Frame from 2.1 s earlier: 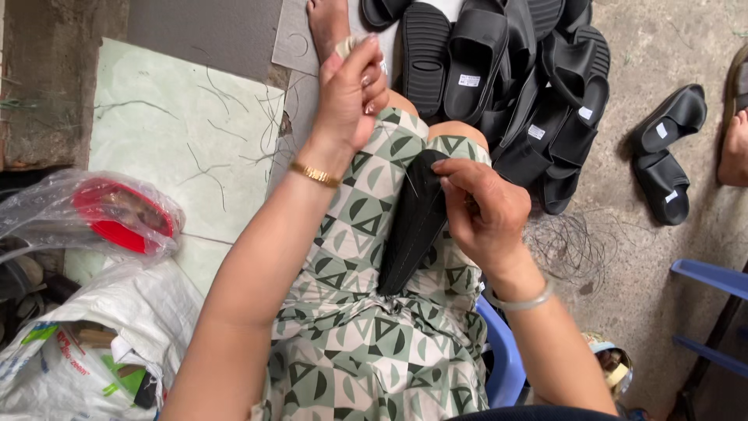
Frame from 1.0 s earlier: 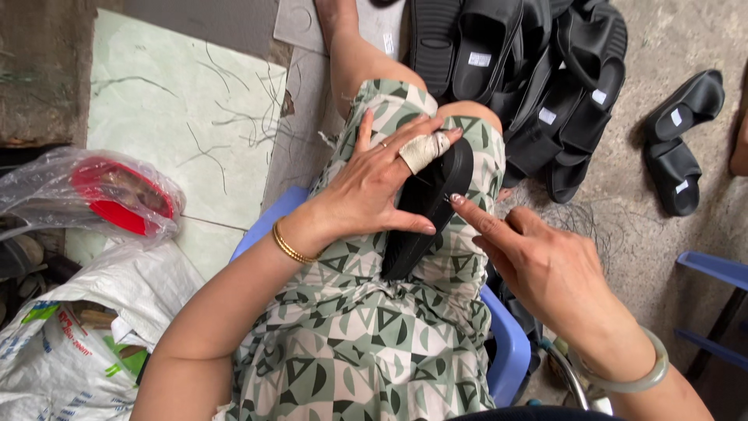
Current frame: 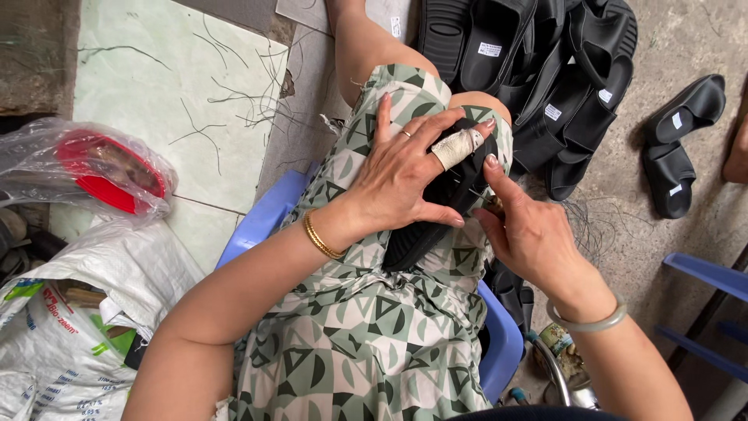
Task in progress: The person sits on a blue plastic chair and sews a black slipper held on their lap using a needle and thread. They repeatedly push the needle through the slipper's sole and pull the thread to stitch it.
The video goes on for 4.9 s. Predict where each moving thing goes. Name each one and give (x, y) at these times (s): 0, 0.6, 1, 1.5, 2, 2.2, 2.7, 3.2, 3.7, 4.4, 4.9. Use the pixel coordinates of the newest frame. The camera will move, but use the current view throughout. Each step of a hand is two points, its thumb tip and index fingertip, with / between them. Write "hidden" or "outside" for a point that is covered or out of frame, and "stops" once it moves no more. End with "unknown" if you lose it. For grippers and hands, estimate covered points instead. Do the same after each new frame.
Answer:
wooden-handled sewing awl: (491, 201) (476, 203) (498, 220) (527, 243) hidden hidden hidden (493, 253) (452, 253) (486, 228) (479, 234)
red thread snips: hidden hidden hidden hidden hidden hidden hidden hidden hidden (473, 201) (495, 198)
dark sewing thread: hidden (454, 186) (488, 206) (434, 196) (433, 201) (433, 200) (431, 198) (458, 198) (409, 268) (429, 218) (442, 202)
left hand: (461, 226)/(485, 129) (441, 186)/(449, 178) (446, 210)/(442, 170) (417, 203)/(405, 205) (418, 209)/(407, 210) (418, 209)/(408, 210) (409, 202)/(399, 203) (437, 242)/(432, 219) (401, 315)/(384, 324) (396, 152)/(389, 109) (407, 139)/(397, 100)
right hand: (483, 212)/(495, 165) (479, 214)/(487, 177) (570, 251)/(562, 190) (502, 227)/(496, 227) (502, 194)/(506, 182) (503, 191)/(503, 182) (505, 207)/(507, 202) (470, 230)/(468, 229) (438, 231)/(428, 244) (494, 202)/(493, 201) (479, 205)/(481, 209)

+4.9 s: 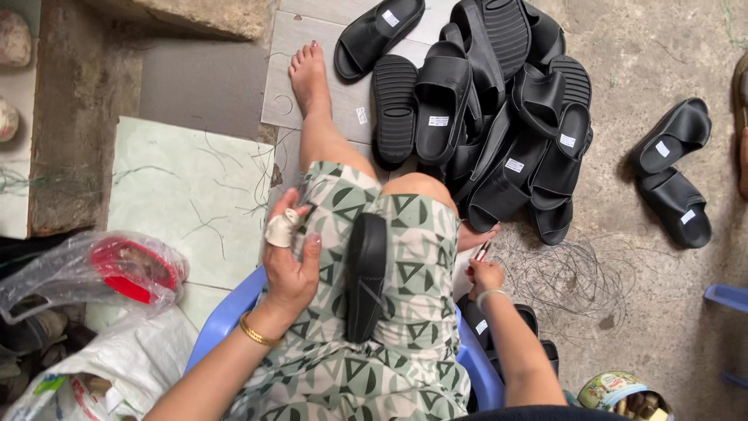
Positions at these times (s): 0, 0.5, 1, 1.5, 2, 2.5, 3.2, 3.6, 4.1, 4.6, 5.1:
black slipper: (366, 276) (363, 284) (356, 295) (357, 297) (395, 307) (410, 312) (417, 325) (419, 322) (419, 319) (400, 337) (365, 304)
wooden-handled sewing awl: (473, 290) (482, 330) (417, 308) (433, 316) (471, 294) (475, 320) hidden hidden hidden hidden (485, 386)
red thread snips: (482, 253) (455, 264) (388, 292) (429, 281) (465, 259) (493, 270) (558, 312) (511, 350) (512, 344) (477, 303) (472, 306)
dark sewing thread: (366, 279) (372, 262) (382, 277) (322, 265) hidden hidden hidden (488, 321) hidden hidden hidden
left hand: (314, 232)/(302, 203) (343, 280)/(333, 275) (351, 290)/(343, 288) (271, 227)/(251, 205) (403, 333)/(410, 331) (456, 312)/(451, 318) (482, 334)/(479, 337) (494, 343)/(491, 337) (478, 328)/(476, 321) (456, 306)/(408, 280) (345, 389)/(322, 338)
right hand: (469, 260)/(471, 264) (486, 295)/(499, 270) (386, 291)/(397, 280) (405, 286)/(430, 250) (429, 291)/(441, 247) (458, 296)/(462, 255) (541, 316)/(563, 288) (510, 354)/(522, 346) (507, 341)/(515, 335) (478, 302)/(480, 288) (468, 333)/(451, 348)

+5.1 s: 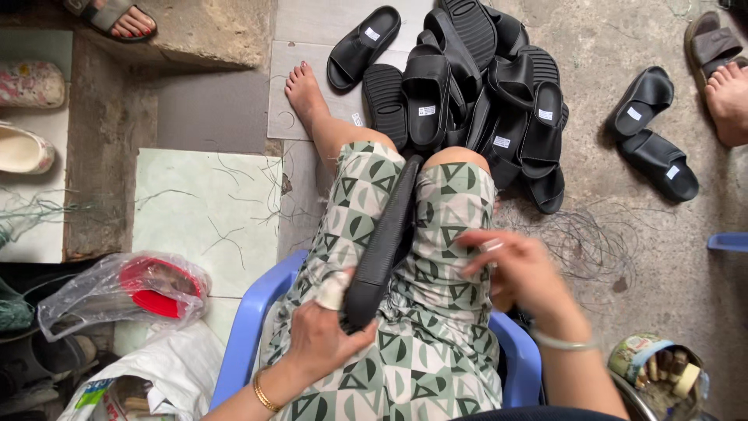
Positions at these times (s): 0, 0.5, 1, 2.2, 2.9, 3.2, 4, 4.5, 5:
black slipper: (383, 243) (406, 182) (393, 184) (394, 181) (379, 183) (382, 180) (393, 184) stops
wooden-handled sewing awl: (500, 292) (412, 264) (566, 265) hidden (404, 265) (446, 272) (407, 273) (433, 292) (463, 314)
red thread snips: (485, 266) (483, 258) (479, 247) stops
dark sewing thread: hidden hidden hidden hidden hidden (371, 261) (364, 255) (373, 261) (312, 269)
left hand: (375, 319)/(349, 271) (398, 297)/(364, 231) (380, 295)/(369, 233) (390, 289)/(387, 232) (368, 305)/(358, 222) (362, 308)/(362, 227) (340, 269)/(341, 272) (369, 271)/(366, 274) (243, 281)/(238, 265)
right hand: (479, 251)/(466, 264) (393, 259)/(395, 225) (489, 262)/(485, 234) (424, 283)/(408, 269) (408, 287)/(397, 253) (363, 281)/(356, 282) (400, 278)/(398, 246) (413, 270)/(386, 247) (459, 320)/(444, 321)

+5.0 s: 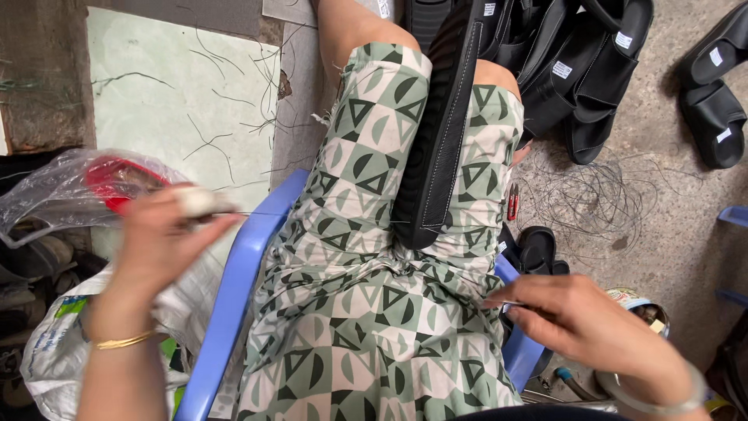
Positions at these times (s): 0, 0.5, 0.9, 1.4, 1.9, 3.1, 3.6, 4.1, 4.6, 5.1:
black slipper: (439, 129) (439, 129) (439, 129) (439, 129) (439, 129) (448, 124) (451, 116) (443, 115) (444, 125) (447, 122)
wooden-handled sewing awl: (514, 304) (534, 119) outside outside hidden hidden hidden (444, 225) hidden hidden
dark sewing thread: (327, 219) (239, 229) (231, 234) (245, 217) (402, 220) hidden hidden hidden hidden (410, 227)
left hand: (239, 224)/(232, 204) (86, 230)/(75, 218) (118, 248)/(107, 249) (158, 217)/(130, 230) (367, 233)/(375, 163) (414, 259)/(424, 161) (417, 250)/(430, 166) (417, 249)/(427, 163) (391, 250)/(404, 238) (397, 235)/(403, 190)
right hand: (511, 314)/(484, 305) (605, 100)/(608, 124) outside outside (606, 194)/(596, 156) (472, 252)/(439, 212) (473, 246)/(441, 212) (449, 232)/(444, 213) (447, 239)/(434, 202) (458, 233)/(437, 205)

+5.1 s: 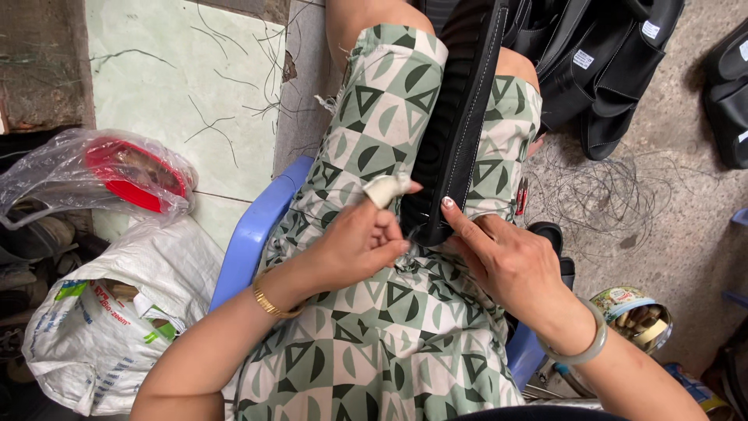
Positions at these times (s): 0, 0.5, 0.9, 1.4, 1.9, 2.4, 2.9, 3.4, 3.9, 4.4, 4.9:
black slipper: (457, 122) (456, 122) (456, 122) (485, 128) (458, 122) (458, 122) (458, 122) (459, 124) (463, 114) (461, 116) (459, 120)
wooden-handled sewing awl: hidden hidden hidden hidden hidden (491, 252) hidden hidden hidden (466, 226) (451, 222)
dark sewing thread: (415, 229) (410, 216) (396, 213) (464, 245) (402, 228) (457, 227) (403, 200) hidden hidden hidden (412, 216)
left hand: (401, 238)/(409, 191) (393, 227)/(397, 169) (344, 218)/(336, 180) (445, 254)/(436, 184) (385, 269)/(353, 271) outside (352, 172)/(346, 107) (419, 254)/(436, 146) (421, 251)/(441, 154) (407, 231)/(406, 186) (399, 225)/(406, 186)
right hand: (465, 237)/(443, 208) (500, 252)/(480, 202) (515, 282)/(504, 292) (482, 290)/(491, 298) (539, 252)/(554, 231) (468, 234)/(496, 262) (488, 248)/(459, 205) (489, 247)/(454, 206) (477, 238)/(451, 210) (455, 245)/(457, 201) (459, 234)/(449, 196)

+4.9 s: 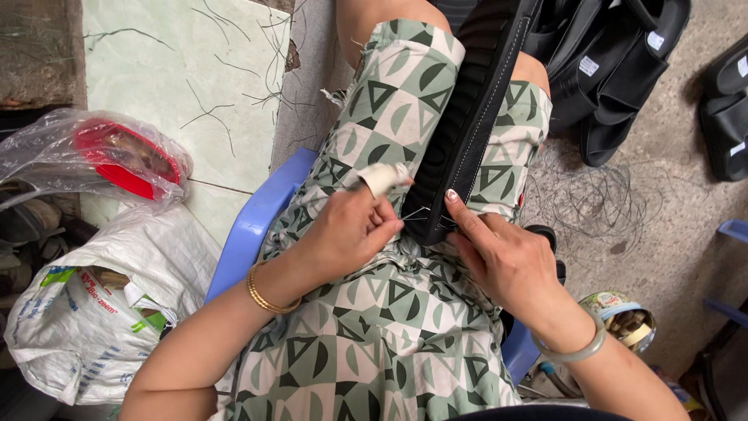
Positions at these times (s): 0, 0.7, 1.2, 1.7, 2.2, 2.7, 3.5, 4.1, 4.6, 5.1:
black slipper: (467, 122) (464, 122) (464, 122) (464, 122) (464, 122) (471, 122) (472, 112) (466, 118) (482, 120) (447, 179)
wooden-handled sewing awl: (453, 223) (504, 230) (509, 246) (514, 265) (505, 245) (498, 227) (447, 209) hidden hidden (686, 310)
dark sewing thread: (415, 215) (410, 206) (409, 203) (473, 223) (410, 200) hidden hidden (411, 201) (454, 231) hidden
left hand: (401, 224)/(411, 185) (351, 194)/(341, 192) (253, 122)/(267, 133) (261, 36)/(265, 61) (391, 200)/(397, 130) (419, 253)/(452, 142) (412, 233)/(403, 228) (380, 206)/(363, 194) (455, 245)/(430, 155) (387, 287)/(366, 254)
right hand: (460, 235)/(454, 197) (476, 235)/(480, 226) unknown

